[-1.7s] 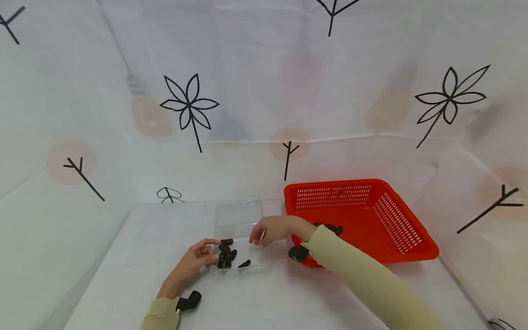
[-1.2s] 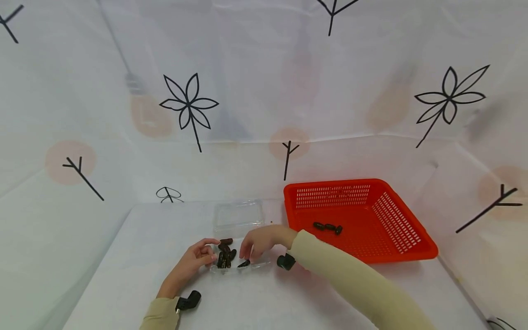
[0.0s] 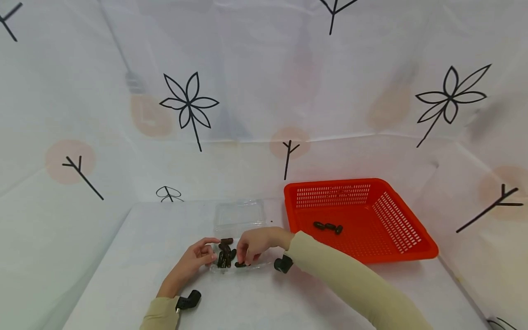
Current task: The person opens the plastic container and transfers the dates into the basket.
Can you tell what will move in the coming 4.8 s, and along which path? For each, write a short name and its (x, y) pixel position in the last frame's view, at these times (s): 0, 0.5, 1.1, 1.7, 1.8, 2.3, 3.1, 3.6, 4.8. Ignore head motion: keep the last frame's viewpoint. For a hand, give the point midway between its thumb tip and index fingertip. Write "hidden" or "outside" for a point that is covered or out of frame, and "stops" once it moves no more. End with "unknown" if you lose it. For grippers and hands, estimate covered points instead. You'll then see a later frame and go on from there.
dark brown date: (240, 265) (254, 247) (299, 220) (317, 224) (319, 227) (325, 234) (329, 242) stops
right hand: (250, 265) (263, 246) (310, 221) (329, 226) (330, 228) (334, 233) (325, 218) (305, 203) (246, 222)

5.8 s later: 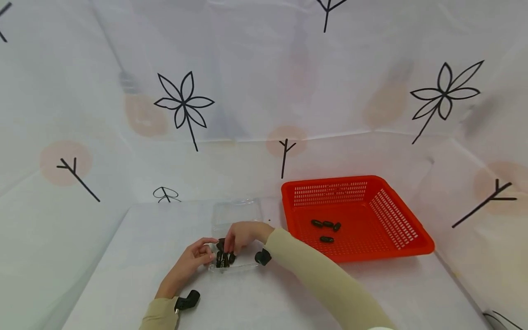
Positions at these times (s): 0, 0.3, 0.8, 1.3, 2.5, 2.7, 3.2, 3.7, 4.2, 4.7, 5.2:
dark brown date: (232, 258) (231, 260) (232, 262) (232, 260) (262, 226) (273, 216) (313, 210) (335, 217) (344, 222) stops
right hand: (238, 255) (237, 260) (237, 260) (238, 259) (267, 225) (278, 215) (320, 211) (341, 217) (350, 219) (337, 206) (311, 204)

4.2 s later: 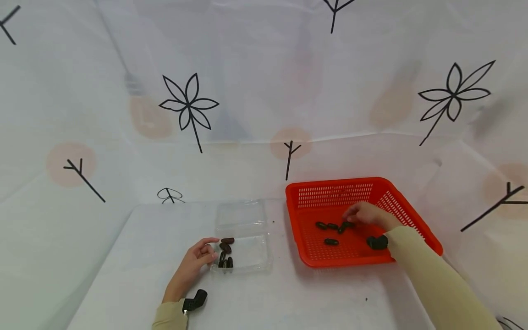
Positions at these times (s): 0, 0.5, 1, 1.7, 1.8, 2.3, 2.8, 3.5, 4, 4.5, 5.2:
dark brown date: (228, 240) (228, 240) (228, 240) (228, 240) (228, 240) (228, 240) (228, 240) (236, 253) (241, 257) (242, 257) (244, 245)
right hand: (355, 221) (342, 208) (316, 206) (274, 213) (268, 214) (251, 227) (242, 243) (243, 255) (247, 259) (248, 255) (247, 242)

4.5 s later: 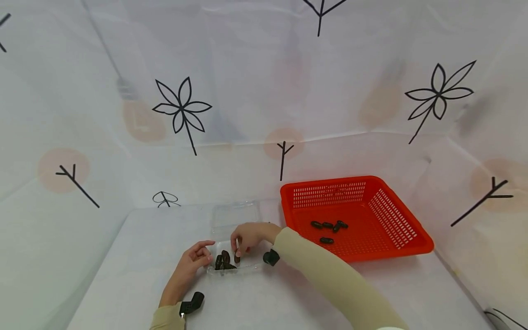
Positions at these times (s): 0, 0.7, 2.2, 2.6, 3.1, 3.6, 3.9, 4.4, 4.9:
dark brown date: (237, 258) (239, 245) (326, 215) (327, 218) (325, 214) stops
right hand: (243, 255) (242, 243) (334, 212) (336, 214) (332, 207) (308, 205) (292, 208) (267, 221) (247, 241)

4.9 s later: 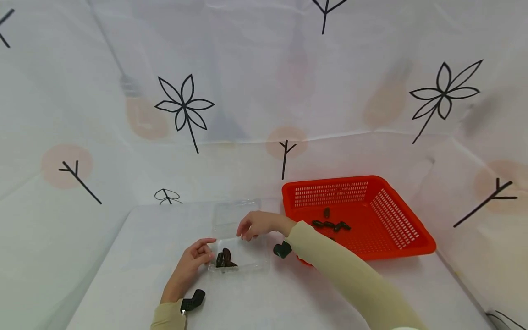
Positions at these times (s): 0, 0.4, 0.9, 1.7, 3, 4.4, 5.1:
dark brown date: (231, 264) (231, 264) (231, 265) (247, 247) (325, 220) (320, 231) (320, 231)
right hand: (249, 239) (240, 260) (240, 266) (251, 248) (332, 219) (306, 213) (264, 221)

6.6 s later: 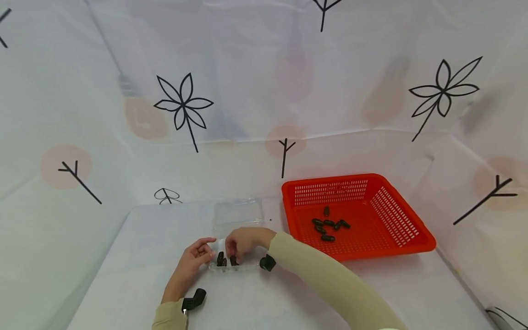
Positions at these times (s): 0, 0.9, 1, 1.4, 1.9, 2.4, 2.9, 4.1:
dark brown date: (233, 260) (233, 263) (232, 263) (234, 258) (248, 238) (277, 212) (319, 211) (340, 219)
right hand: (240, 261) (241, 263) (241, 264) (243, 257) (258, 238) (288, 213) (329, 212) (338, 206)

